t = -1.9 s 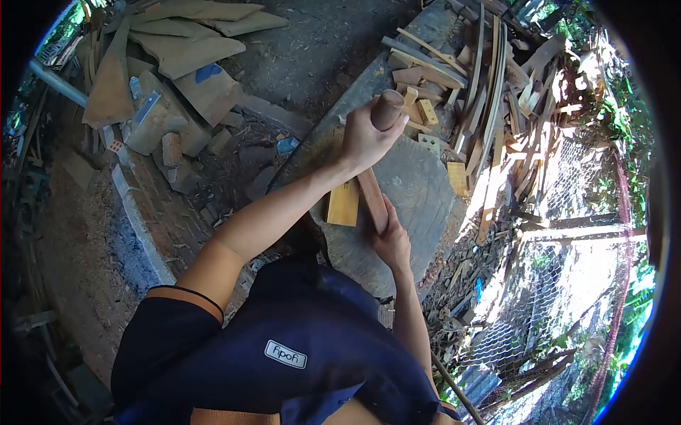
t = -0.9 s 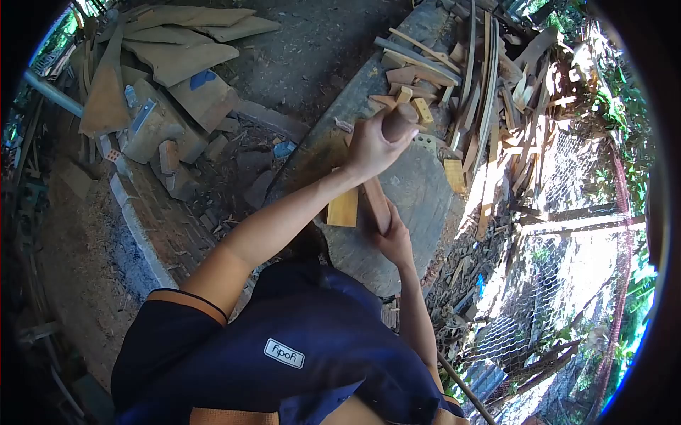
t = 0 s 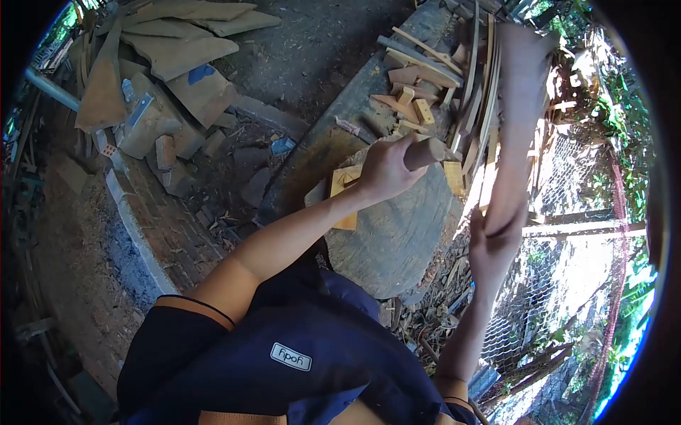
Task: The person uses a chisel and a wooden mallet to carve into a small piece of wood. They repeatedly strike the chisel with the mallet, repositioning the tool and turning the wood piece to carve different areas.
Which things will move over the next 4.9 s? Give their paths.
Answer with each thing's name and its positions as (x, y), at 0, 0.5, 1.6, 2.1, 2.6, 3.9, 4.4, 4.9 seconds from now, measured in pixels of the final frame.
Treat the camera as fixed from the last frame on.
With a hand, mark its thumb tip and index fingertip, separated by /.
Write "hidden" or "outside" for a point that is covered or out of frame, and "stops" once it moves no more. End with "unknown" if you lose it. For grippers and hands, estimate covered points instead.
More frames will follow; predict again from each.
wooden-handled chisel: (417, 156) (379, 167) (359, 118) (370, 121) (421, 141) (401, 165) (379, 234) (354, 103)
reddish wooden stick mallet: (517, 133) (373, 200) (365, 187) (365, 187) (385, 196) (420, 155) (365, 175) (367, 180)
left hand: (428, 162)/(420, 147) (402, 167)/(390, 167) (387, 118)/(373, 136) (395, 124)/(382, 133) (430, 151)/(421, 141) (417, 168)/(410, 162) (400, 241)/(398, 240) (383, 98)/(369, 105)
right hand: (480, 215)/(519, 179) (388, 232)/(392, 194) (374, 234)/(384, 196) (374, 234)/(385, 195) (381, 232)/(396, 196) (414, 223)/(433, 180) (372, 226)/(384, 200) (374, 235)/(386, 197)

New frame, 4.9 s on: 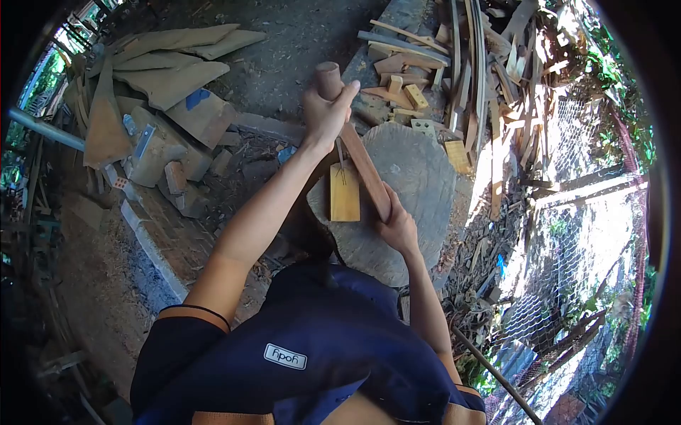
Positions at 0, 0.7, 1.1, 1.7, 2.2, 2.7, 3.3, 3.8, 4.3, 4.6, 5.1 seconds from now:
wooden-handled chisel: (332, 96) (369, 113) (378, 128) (384, 132) (326, 118) (296, 172) (343, 120) (350, 117) (373, 122) stops
reddish wooden stick mallet: (365, 170) (370, 176) (450, 111) (407, 103) (377, 158) (369, 167) (370, 168) (371, 169) (490, 83) (475, 82) (403, 96)
left hand: (358, 86)/(347, 95) (396, 118)/(383, 125) (400, 131)/(392, 125) (406, 133)/(399, 120) (358, 118)/(345, 123) (328, 159)/(321, 167) (372, 120)/(359, 130) (379, 121)/(366, 129) (394, 128)/(386, 125) stops
right hand: (381, 223)/(387, 184) (383, 222)/(387, 183) (417, 183)/(443, 149) (461, 192)/(452, 125) (394, 213)/(401, 170) (381, 217)/(389, 181) unknown

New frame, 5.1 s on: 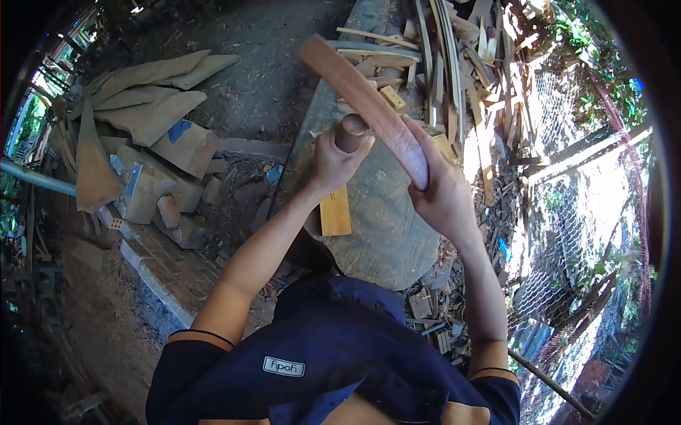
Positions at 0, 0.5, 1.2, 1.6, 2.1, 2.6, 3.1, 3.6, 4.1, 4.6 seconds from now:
wooden-handled chisel: (349, 135) (340, 235) (287, 152) (288, 160) (285, 157) (289, 156) (296, 145) (295, 152) (290, 201) (270, 199)
reddish wooden stick mallet: (373, 105) (346, 179) (353, 175) (353, 175) (355, 174) (355, 174) (342, 71) (308, 117) (339, 164) (344, 179)
left hand: (372, 139)/(363, 134) (367, 223)/(351, 225) (280, 124)/(262, 117) (276, 128)/(269, 132) (267, 129)/(270, 135) (274, 129)/(277, 135) (317, 135)/(312, 139) (321, 142)/(311, 135) (312, 182)/(304, 186) (269, 178)/(267, 182)
right hand: (419, 184)/(410, 122) (369, 228)/(369, 189) (371, 225)/(374, 186) (371, 225)/(374, 187) (370, 222)/(374, 186) (370, 222)/(374, 186) (380, 160)/(394, 80) (410, 168)/(366, 108) (381, 209)/(369, 168) (368, 225)/(368, 190)

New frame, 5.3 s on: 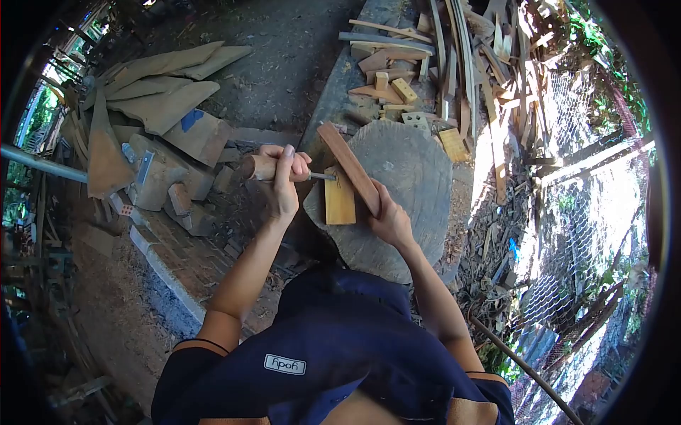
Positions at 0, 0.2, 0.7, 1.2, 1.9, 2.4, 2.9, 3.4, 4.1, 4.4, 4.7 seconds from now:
wooden-handled chisel: (287, 171) (284, 165) (301, 155) (321, 147) (303, 161) (276, 200) (263, 173) (288, 173) (285, 169) stops
reddish wooden stick mallet: (351, 167) (351, 166) (299, 130) (306, 66) (362, 141) (353, 170) stops
left hand: (286, 147)/(282, 154) (293, 140)/(286, 148) (319, 131)/(309, 137) (343, 137)/(332, 132) (328, 145)/(319, 154) (253, 192)/(260, 196) (257, 145)/(258, 154) (285, 144)/(281, 152) (278, 144)/(273, 150) (280, 144)/(274, 150) (284, 143)/(277, 151)
right hand: (374, 216)/(375, 179) (373, 216)/(375, 178) (395, 174)/(352, 113) (414, 165)/(385, 88) (392, 198)/(386, 151) (377, 220)/(375, 179) stops

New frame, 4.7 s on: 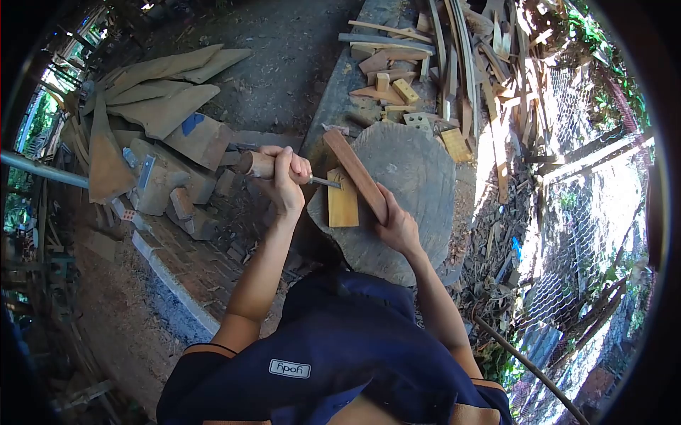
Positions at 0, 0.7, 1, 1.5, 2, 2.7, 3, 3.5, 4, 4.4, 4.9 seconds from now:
wooden-handled chisel: (285, 172) (306, 165) (306, 164) (310, 171) (295, 230) (296, 167) (289, 170) (286, 167) (286, 169) (294, 169) (305, 179)
reddish wooden stick mallet: (358, 174) (400, 55) (290, 108) (319, 147) (359, 174) (363, 173) (364, 172) (364, 172) (367, 169) (370, 155) (237, 122)
left hand: (287, 148)/(280, 155) (330, 150)/(318, 150) (331, 156)/(316, 146) (336, 154)/(327, 156) (305, 226)/(305, 223) (295, 138)/(285, 146) (285, 141)/(276, 149) (277, 139)/(269, 148) (278, 141)/(270, 152) (318, 147)/(310, 157) (331, 160)/(313, 147)
right hand: (382, 224)/(381, 184) (396, 163)/(418, 79) (410, 193)/(362, 131) (414, 202)/(367, 143) (383, 219)/(379, 181) (385, 223)/(385, 184) (387, 223)/(385, 184) (387, 223)/(386, 184) (385, 221)/(387, 184) (385, 209)/(392, 172) (384, 162)/(322, 98)

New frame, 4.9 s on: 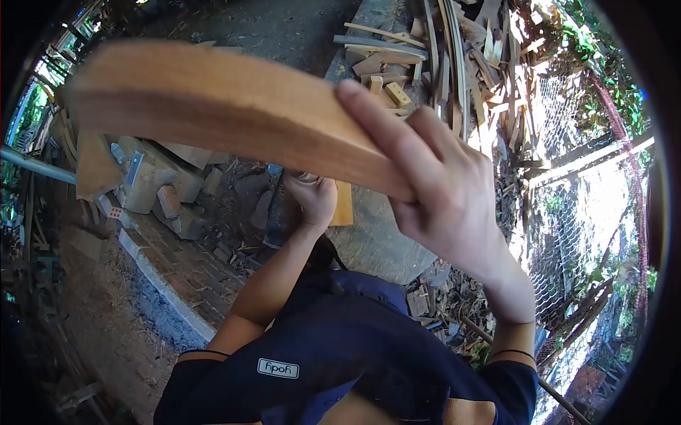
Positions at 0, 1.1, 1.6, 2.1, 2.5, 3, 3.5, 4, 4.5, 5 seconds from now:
wooden-handled chisel: (304, 177) (283, 187) (266, 194) (276, 197) (280, 174) (356, 146) (362, 149) (395, 158) (395, 154) (376, 152)
reddish wooden stick mallet: (255, 114) (351, 172) (358, 169) (352, 171) (351, 171) (360, 178) (362, 183) (386, 181) (459, 113) (417, 123)
left hand: (331, 159)/(314, 146) (273, 163)/(265, 171) (235, 177)/(242, 181) (245, 183)/(253, 188) (231, 140)/(249, 145) (369, 150)/(364, 139) (381, 160)/(371, 154) (416, 163)/(406, 151) (403, 162)/(399, 149) (392, 157)/(384, 149)
right hand: (396, 162)/(349, 96) (379, 219)/(373, 178) (378, 220)/(379, 182) (377, 218)/(375, 182) (377, 219)/(376, 184) (377, 219)/(379, 183) (378, 217)/(378, 183) (389, 211)/(396, 178) (466, 213)/(485, 165) (448, 210)/(455, 151)

